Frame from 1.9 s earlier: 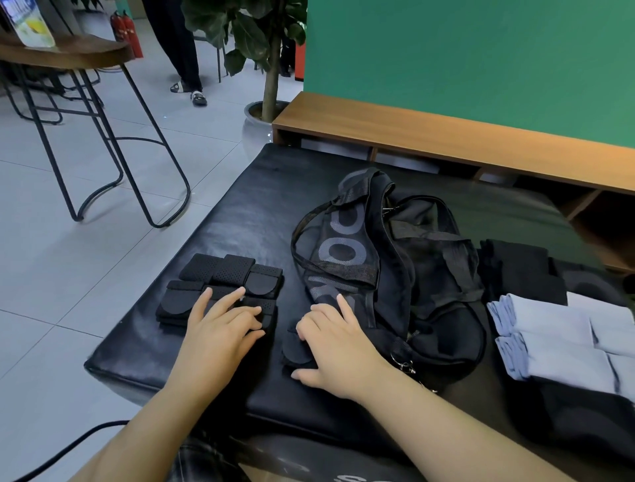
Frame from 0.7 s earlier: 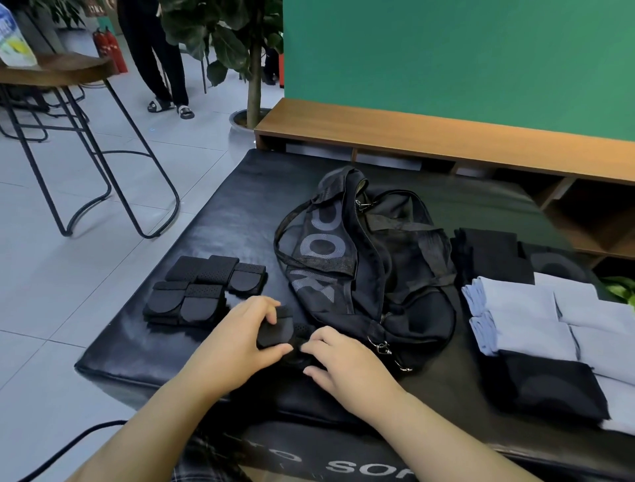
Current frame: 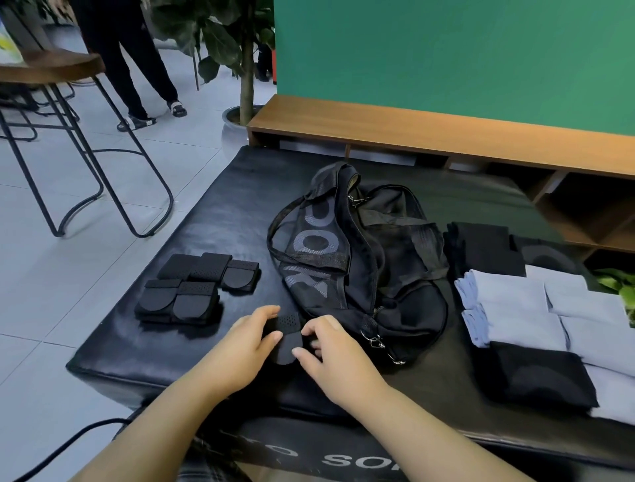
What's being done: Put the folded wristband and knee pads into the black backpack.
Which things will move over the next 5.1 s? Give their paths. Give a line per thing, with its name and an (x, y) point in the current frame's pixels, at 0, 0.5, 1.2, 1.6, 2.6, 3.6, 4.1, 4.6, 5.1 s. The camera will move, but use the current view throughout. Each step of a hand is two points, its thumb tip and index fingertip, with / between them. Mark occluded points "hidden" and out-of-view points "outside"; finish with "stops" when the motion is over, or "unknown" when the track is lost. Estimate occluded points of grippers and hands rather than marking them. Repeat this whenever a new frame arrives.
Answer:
black duffel backpack with yellow lining: (359, 263) (359, 263) (359, 263) (359, 263) (362, 246) (360, 253) (360, 256) (360, 255) (378, 262)
stack of folded black wristbands: (287, 338) (285, 346) (353, 276) (403, 263) (410, 269) hidden hidden hidden hidden
left hand: (281, 330)/(280, 301) (285, 347)/(289, 308) (347, 289)/(366, 250) (393, 257)/(411, 231) (327, 273)/(337, 275) (329, 280)/(331, 282) (346, 297)/(336, 313) (359, 307)/(351, 315) (371, 323)/(341, 317)
right hand: (291, 346)/(299, 329) (297, 357)/(300, 337) (357, 279)/(360, 251) (402, 271)/(402, 242) (407, 270)/(407, 247) (340, 306)/(334, 293) (351, 296)/(346, 301) (383, 281)/(367, 278) (457, 247)/(438, 227)

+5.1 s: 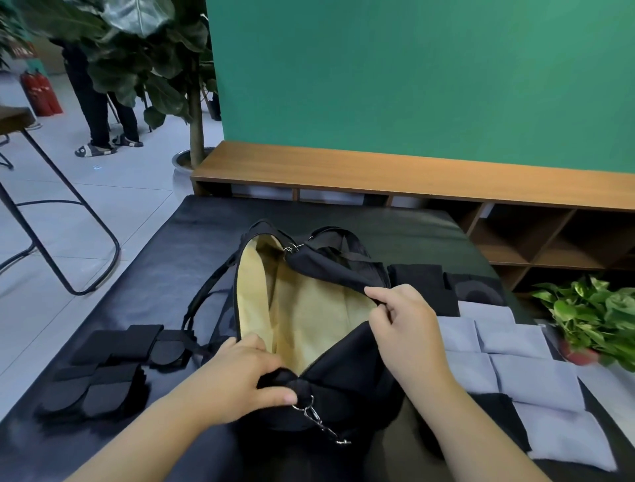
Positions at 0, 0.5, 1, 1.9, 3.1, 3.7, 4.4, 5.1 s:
black duffel backpack with yellow lining: (308, 328) (310, 335) (306, 335) (299, 341) (309, 335) (296, 337) stops
folded black knee pad: (496, 419) (496, 419) (496, 419) (496, 419) (496, 419) (503, 443) (512, 441) (517, 457)
left hand: (298, 401)/(273, 392) (294, 368)/(270, 376) (268, 353)/(245, 361) (236, 263)/(267, 234) (285, 303)/(305, 263) (449, 412)/(474, 377) (456, 425)/(450, 386) (471, 441)/(456, 406)
right hand: (381, 306)/(363, 286) (384, 307)/(364, 289) (394, 322)/(375, 299) (342, 311)/(316, 303) (397, 307)/(387, 278) (490, 443)/(485, 415) (478, 452)/(471, 428) (487, 459)/(471, 436)

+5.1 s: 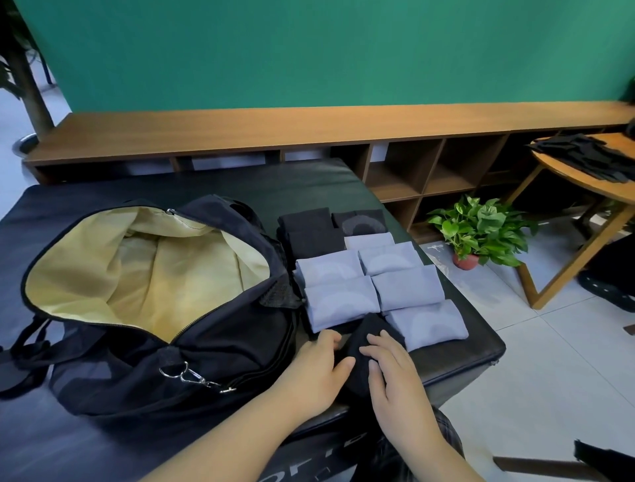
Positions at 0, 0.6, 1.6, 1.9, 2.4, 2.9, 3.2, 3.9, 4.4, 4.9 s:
black duffel backpack with yellow lining: (167, 308) (167, 308) (167, 308) (167, 308) (182, 311) (168, 306) (157, 302) (159, 297) (169, 312) (157, 313)
folded black knee pad: (365, 353) (351, 363) (149, 282) (110, 279) (157, 274) (139, 277) (127, 254) (135, 253) (130, 259) (130, 259)
left hand: (353, 354)/(343, 328) (352, 376)/(345, 338) (153, 296)/(152, 241) (109, 299)/(107, 247) (67, 261)/(81, 221) (41, 254)/(69, 188) (41, 254)/(75, 185) (43, 267)/(80, 197) (92, 272)/(111, 230) (223, 295)/(250, 276)
right hand: (370, 364)/(356, 350) (356, 373)/(341, 367) (166, 295)/(143, 255) (130, 294)/(103, 245) (173, 272)/(160, 253) (155, 269)/(145, 251) (131, 260)/(125, 240) (116, 277)/(149, 244) (158, 269)/(157, 244) (276, 292)/(261, 279)

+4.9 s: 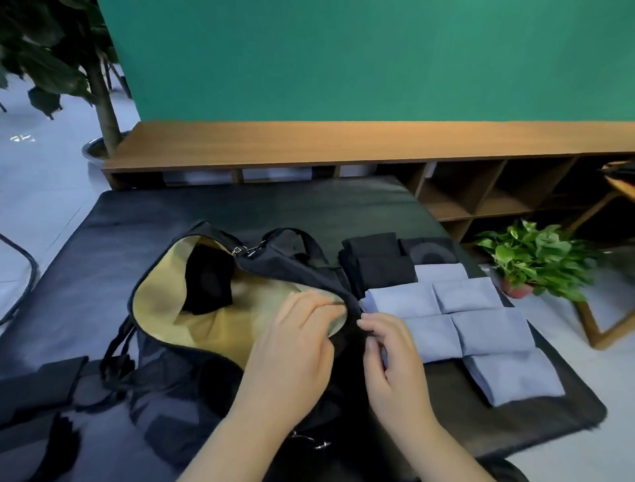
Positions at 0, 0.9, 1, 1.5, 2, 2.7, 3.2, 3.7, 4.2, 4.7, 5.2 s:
folded gray knee pad: (432, 338) (431, 343) (431, 347) (430, 378) (401, 326) (236, 315) (247, 311) (301, 251) (249, 295) (252, 284) (243, 272)
left hand: (320, 336)/(342, 315) (401, 352)/(402, 333) (401, 354)/(402, 338) (428, 360)/(419, 345) (382, 319)/(407, 301) (201, 310)/(212, 288) (167, 282)/(182, 233) (129, 299)/(160, 228) (143, 302)/(172, 226) (147, 307)/(184, 230) (154, 306)/(188, 233)
right hand: (370, 335)/(355, 320) (424, 369)/(428, 345) (424, 370)/(429, 348) (428, 386)/(437, 374) (402, 344)/(404, 323) (244, 326)/(232, 294) (267, 312)/(238, 298) (315, 265)/(300, 242) (258, 301)/(245, 279) (259, 291)/(249, 271) (244, 277)/(245, 259)

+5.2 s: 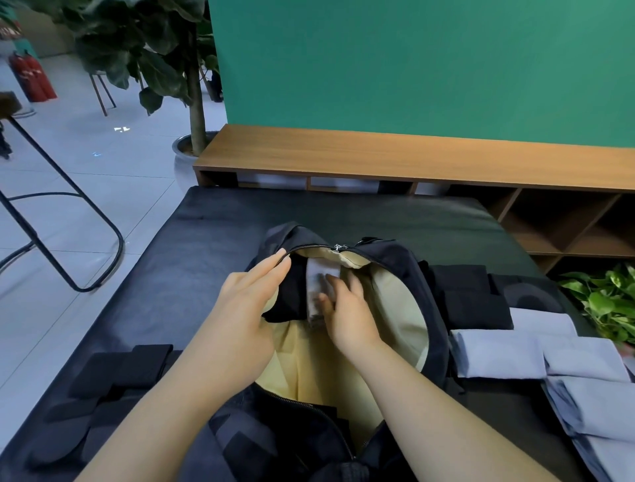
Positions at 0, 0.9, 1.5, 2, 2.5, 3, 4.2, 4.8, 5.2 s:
black duffel backpack with yellow lining: (327, 358) (327, 365) (338, 366) stops
folded gray knee pad: (498, 354) (498, 354) (498, 354) (499, 355) (501, 350) (502, 347) (487, 367) (500, 346) (468, 302)
left hand: (251, 316)/(291, 246) (266, 328)/(301, 256) (292, 353)/(357, 304) (292, 354)/(356, 309) (290, 355)/(359, 314) (290, 357)/(357, 316) (294, 354)/(353, 313) (277, 343)/(316, 294) (267, 338)/(296, 271)
right hand: (323, 292)/(324, 273) (317, 329)/(307, 294) (473, 342)/(458, 328) (484, 367)/(502, 353) (443, 371)/(466, 347) (464, 378)/(462, 367) (477, 375)/(491, 346) (498, 360)/(504, 315) (457, 318)/(476, 271)

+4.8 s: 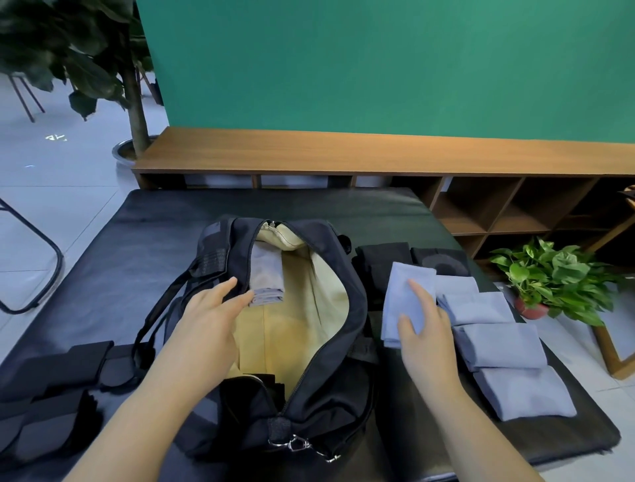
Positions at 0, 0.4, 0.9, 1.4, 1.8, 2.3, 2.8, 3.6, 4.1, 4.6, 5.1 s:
black duffel backpack with yellow lining: (273, 338) (267, 338) (262, 334) (258, 334) (262, 335) (258, 337) (257, 337) (266, 340) (272, 338) stops
folded gray knee pad: (408, 303) (362, 261) (293, 308) (302, 298) (305, 297) (308, 292) (303, 273) stops
folded black knee pad: (380, 276) (380, 276) (380, 276) (380, 276) (380, 276) (380, 276) (380, 276) (380, 276) (380, 276) (395, 276) (400, 280)
left hand: (212, 320)/(247, 274) (199, 315)/(224, 253) (192, 310)/(215, 244) (189, 311)/(216, 247) (191, 312)/(219, 248) (192, 313)/(222, 248) (193, 314)/(225, 250) (203, 317)/(234, 254) (213, 316)/(243, 256) (215, 318)/(249, 258) (216, 321)/(251, 262)
right hand: (406, 314)/(409, 277) (356, 276)/(361, 234) (299, 313)/(294, 274) (307, 303)/(306, 274) (305, 299)/(312, 272) (302, 329)/(304, 341) (298, 313)/(301, 316) (345, 291)/(330, 287) (379, 296)/(394, 274) (368, 294)/(379, 274) (368, 298)/(376, 278)

